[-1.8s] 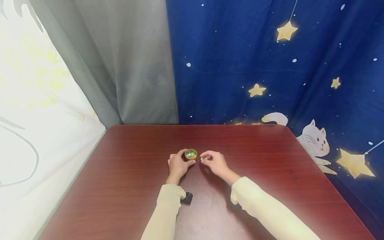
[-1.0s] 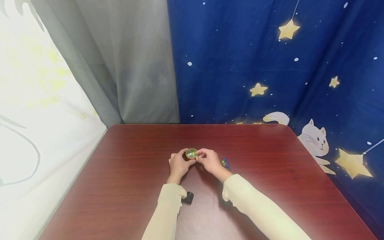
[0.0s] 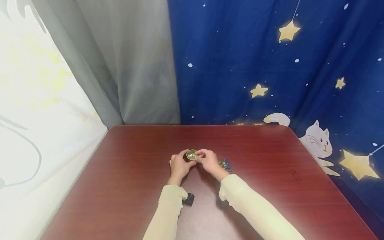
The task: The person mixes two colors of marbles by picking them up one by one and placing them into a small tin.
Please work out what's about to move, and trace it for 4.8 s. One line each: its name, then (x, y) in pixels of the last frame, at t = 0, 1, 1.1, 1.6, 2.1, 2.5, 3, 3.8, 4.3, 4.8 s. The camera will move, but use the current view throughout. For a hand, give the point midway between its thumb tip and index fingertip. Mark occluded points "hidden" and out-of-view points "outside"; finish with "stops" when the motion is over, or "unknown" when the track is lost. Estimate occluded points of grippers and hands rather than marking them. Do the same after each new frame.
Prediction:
right hand: (192, 157) (195, 162) (195, 162) (197, 167) (203, 169) (208, 172) (215, 174) (223, 173) stops

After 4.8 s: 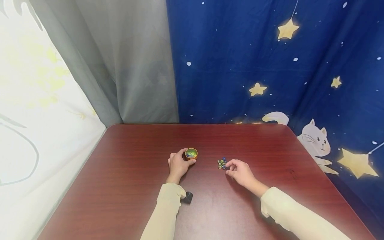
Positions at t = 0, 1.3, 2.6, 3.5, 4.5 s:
blue glass marble: (227, 169) (229, 168) (220, 158) (211, 157) (202, 157)
right hand: (223, 171) (226, 170) (216, 160) (206, 158) (198, 157)

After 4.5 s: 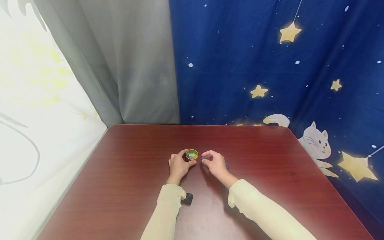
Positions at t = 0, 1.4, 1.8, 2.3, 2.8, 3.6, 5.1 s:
blue glass marble: (203, 158) (196, 155) (196, 156) (196, 156) hidden hidden hidden
right hand: (199, 159) (191, 157) (191, 157) (191, 158) (192, 159) (194, 160) (209, 165)

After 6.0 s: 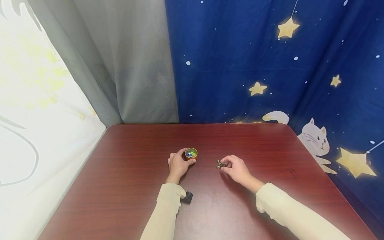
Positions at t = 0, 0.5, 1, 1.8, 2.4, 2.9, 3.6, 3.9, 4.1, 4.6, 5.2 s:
blue glass marble: hidden hidden hidden (225, 168) (222, 164) (220, 165) (212, 164) (210, 164) (207, 162) (202, 160) (197, 158)
right hand: (218, 167) (219, 169) (220, 170) (221, 170) (218, 166) (216, 167) (208, 166) (205, 165) (203, 163) (198, 161) (193, 160)

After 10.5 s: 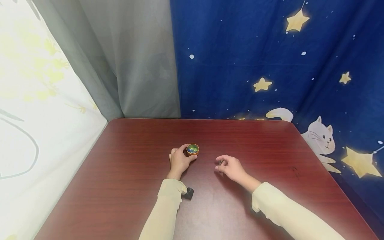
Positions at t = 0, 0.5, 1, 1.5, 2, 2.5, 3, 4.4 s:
green glass marble: hidden (220, 164) (220, 164) (220, 166) (221, 167) (220, 164) (216, 161) (204, 156)
right hand: (212, 164) (215, 165) (215, 166) (214, 168) (216, 169) (217, 166) (212, 163) (199, 156)

